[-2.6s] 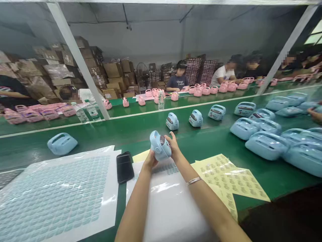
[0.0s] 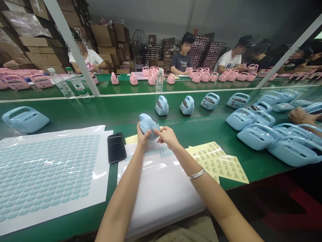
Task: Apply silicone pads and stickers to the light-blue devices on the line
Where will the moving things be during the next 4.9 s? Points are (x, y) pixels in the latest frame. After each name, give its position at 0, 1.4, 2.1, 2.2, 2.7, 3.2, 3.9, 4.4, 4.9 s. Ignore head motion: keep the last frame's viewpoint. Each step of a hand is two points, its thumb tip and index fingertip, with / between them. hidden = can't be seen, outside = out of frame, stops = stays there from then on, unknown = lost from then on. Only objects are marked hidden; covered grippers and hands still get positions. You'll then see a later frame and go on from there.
light-blue Mickey device with handle: (149, 126) (158, 125) (156, 125) (155, 125) (154, 125) (152, 125) (142, 125) stops
left hand: (150, 131)/(143, 122) (134, 123)/(146, 118) (133, 124)/(146, 118) (132, 125)/(145, 118) (132, 125)/(144, 118) (131, 124)/(145, 119) (128, 126)/(144, 120) stops
right hand: (151, 128)/(161, 131) (202, 150)/(200, 152) (203, 154)/(204, 156) (203, 155)/(204, 156) (204, 153)/(203, 153) (206, 154)/(210, 154) (149, 129)/(151, 129) (148, 127)/(150, 127) (155, 118)/(154, 120)

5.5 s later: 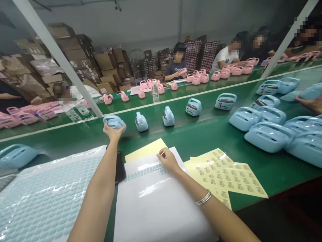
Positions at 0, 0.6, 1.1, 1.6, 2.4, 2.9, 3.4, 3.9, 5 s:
light-blue Mickey device with handle: (114, 123) (104, 136) stops
light-blue Mickey device with handle: (141, 122) (141, 122) (139, 124) (156, 145) (173, 162) (173, 162) (173, 162) (173, 165) (153, 147)
left hand: (126, 128)/(109, 123) (121, 119)/(113, 114) (136, 118)/(137, 115) (150, 128)/(149, 134) (172, 158)/(171, 158) unknown
right hand: (159, 155)/(160, 157) (160, 148)/(162, 151) (207, 161)/(211, 161) (210, 168)/(215, 168) (209, 169)/(213, 168) (208, 167)/(212, 168) (214, 174)/(220, 173) (181, 168)/(185, 168) (203, 165)/(208, 168)

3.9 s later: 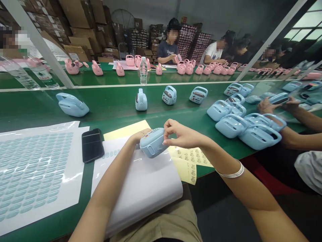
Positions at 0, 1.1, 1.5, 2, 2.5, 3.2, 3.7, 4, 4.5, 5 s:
light-blue Mickey device with handle: (154, 143) (137, 125) (127, 123) stops
light-blue Mickey device with handle: (141, 100) (141, 100) (141, 100) (141, 100) (139, 98) (139, 88) (156, 118) (165, 127) (166, 128) (168, 132)
left hand: (158, 137)/(154, 139) (139, 114)/(135, 115) (131, 114)/(125, 113) (123, 90)/(124, 84) (126, 91)/(135, 87) (130, 78)/(130, 75) (156, 104)/(155, 104) (164, 117)/(164, 117) (166, 117)/(166, 116) (168, 121)/(167, 119)
right hand: (163, 144)/(166, 144) (180, 144)/(184, 147) (183, 142)/(186, 144) (183, 145)/(188, 148) (183, 143)/(186, 146) (185, 145)/(189, 146) (193, 133)/(195, 134) (184, 138)/(188, 139) (185, 135)/(189, 138) (187, 136)/(190, 140)

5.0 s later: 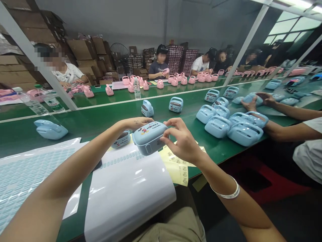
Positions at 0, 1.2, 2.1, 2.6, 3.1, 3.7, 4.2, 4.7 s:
light-blue Mickey device with handle: (150, 137) (154, 124) stops
light-blue Mickey device with handle: (147, 108) (147, 108) (146, 108) (145, 104) (145, 103) (154, 122) (152, 129) (145, 131)
left hand: (153, 128)/(155, 127) (158, 117)/(158, 115) (140, 106)/(145, 102) (140, 98)/(140, 97) (145, 103)/(145, 104) (150, 115)/(155, 115) (150, 117)/(156, 119) (144, 113)/(145, 112)
right hand: (162, 138)/(165, 141) (178, 156)/(179, 156) (178, 152)/(179, 154) (182, 154)/(184, 154) (176, 134)/(179, 135) (165, 129)/(169, 133) (167, 132)/(170, 135) (174, 139)/(178, 140)

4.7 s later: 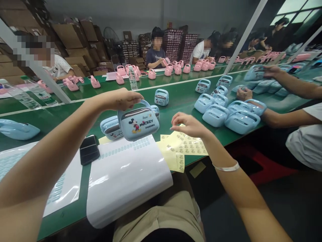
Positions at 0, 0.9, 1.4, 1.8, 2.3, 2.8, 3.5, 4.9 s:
light-blue Mickey device with handle: (139, 121) (137, 127) (133, 124) stops
light-blue Mickey device with handle: (162, 97) (162, 97) (162, 97) (162, 97) (157, 96) (154, 81) (163, 87) (106, 168)
left hand: (138, 103)/(139, 102) (141, 120)/(141, 117) (139, 110)/(138, 109) (146, 95)/(146, 85) (159, 95)/(159, 90) (149, 71)/(150, 73) (161, 80)/(159, 83) (97, 166)/(103, 158)
right hand: (170, 129)/(174, 129) (175, 141)/(176, 141) (174, 143)/(176, 143) (177, 143)/(181, 143) (178, 140)/(181, 141) (177, 135)/(180, 136) (174, 96)/(178, 100) (162, 147)/(161, 145)

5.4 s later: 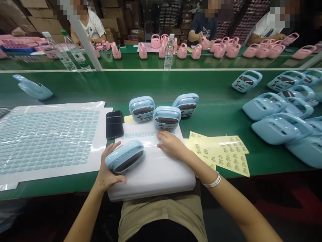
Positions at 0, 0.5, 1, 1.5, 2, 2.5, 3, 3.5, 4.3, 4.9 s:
light-blue Mickey device with handle: (167, 118) (167, 118) (167, 123) (212, 128) stops
light-blue Mickey device with handle: (125, 156) (122, 157) (124, 162) (109, 159) (122, 171) (150, 134) (150, 136) (152, 139) (151, 147) (159, 135)
white sheet with a few light-blue silicone pads: (152, 161) (152, 161) (152, 161) (152, 161) (154, 164) (146, 175) (146, 174) stops
left hand: (126, 178)/(115, 144) (117, 166)/(112, 149) (118, 173)/(113, 153) (100, 168)/(99, 150) (111, 181)/(115, 159) (137, 135)/(143, 129) (138, 133)/(144, 132) (139, 134)/(147, 134) (137, 141)/(150, 132) (135, 134)/(152, 127)
right hand: (158, 144)/(155, 136) (159, 152)/(156, 144) (168, 126)/(173, 115) (212, 127)/(222, 123) (162, 156)/(160, 140) (156, 184)/(154, 174) (155, 181)/(156, 176) (169, 164)/(167, 159) (166, 147)/(166, 147) (168, 138)/(168, 127)

